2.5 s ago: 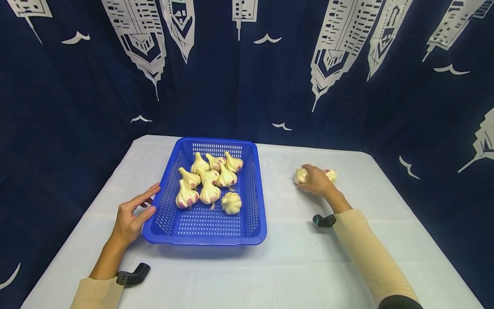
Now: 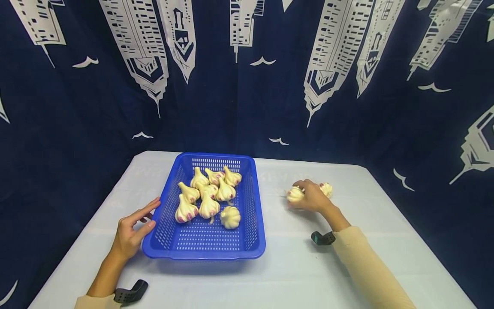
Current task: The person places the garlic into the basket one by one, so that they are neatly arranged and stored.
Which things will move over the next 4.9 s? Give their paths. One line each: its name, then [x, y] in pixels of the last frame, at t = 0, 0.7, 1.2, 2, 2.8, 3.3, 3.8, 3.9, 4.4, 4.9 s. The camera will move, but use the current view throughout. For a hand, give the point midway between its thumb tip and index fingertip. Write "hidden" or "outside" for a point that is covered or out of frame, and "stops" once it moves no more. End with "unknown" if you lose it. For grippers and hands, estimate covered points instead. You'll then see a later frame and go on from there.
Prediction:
garlic bulb: [296, 195] [291, 190] [287, 188] [280, 183] [269, 179] [258, 177] [247, 181] [245, 182] [232, 185] [216, 189]
right hand: [297, 196] [293, 191] [290, 190] [283, 184] [271, 181] [260, 181] [250, 186] [247, 187] [237, 192] [224, 196]

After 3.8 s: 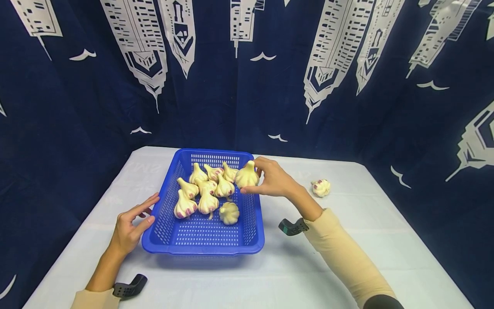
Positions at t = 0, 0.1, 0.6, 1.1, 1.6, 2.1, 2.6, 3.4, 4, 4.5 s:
garlic bulb: [247, 178] [245, 179] [231, 182] [216, 185] [196, 194] [185, 210] [181, 218] [181, 226] stops
right hand: [249, 182] [247, 183] [236, 188] [224, 192] [205, 200] [195, 213] [188, 222] [190, 229] [190, 228] [188, 226]

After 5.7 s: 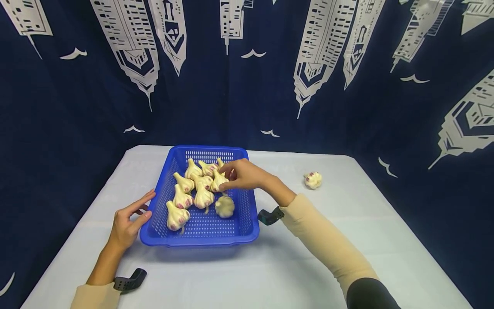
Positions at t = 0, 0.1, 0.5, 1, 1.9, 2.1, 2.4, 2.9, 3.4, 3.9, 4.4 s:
garlic bulb: [313, 180] [313, 180] [313, 180] [313, 180] [313, 180] [313, 180] [313, 180] [313, 180] [313, 182] [314, 177] [302, 166]
right hand: [225, 181] [233, 177] [259, 169] [282, 164] [310, 164] [313, 167] [318, 171] [319, 176] [319, 177] [320, 174] [306, 167]

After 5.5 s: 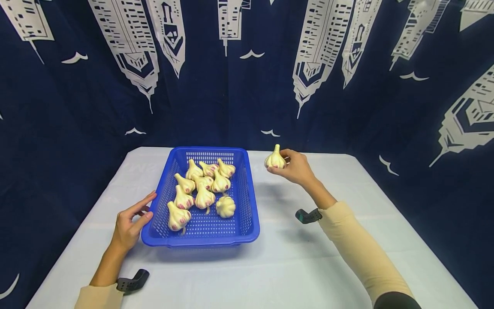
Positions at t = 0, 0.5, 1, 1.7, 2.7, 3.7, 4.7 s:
garlic bulb: [276, 160] [265, 161] [252, 161] [234, 180] [202, 198] [198, 211] [198, 215]
right hand: [280, 162] [268, 163] [256, 165] [239, 185] [212, 202] [206, 214] [204, 218]

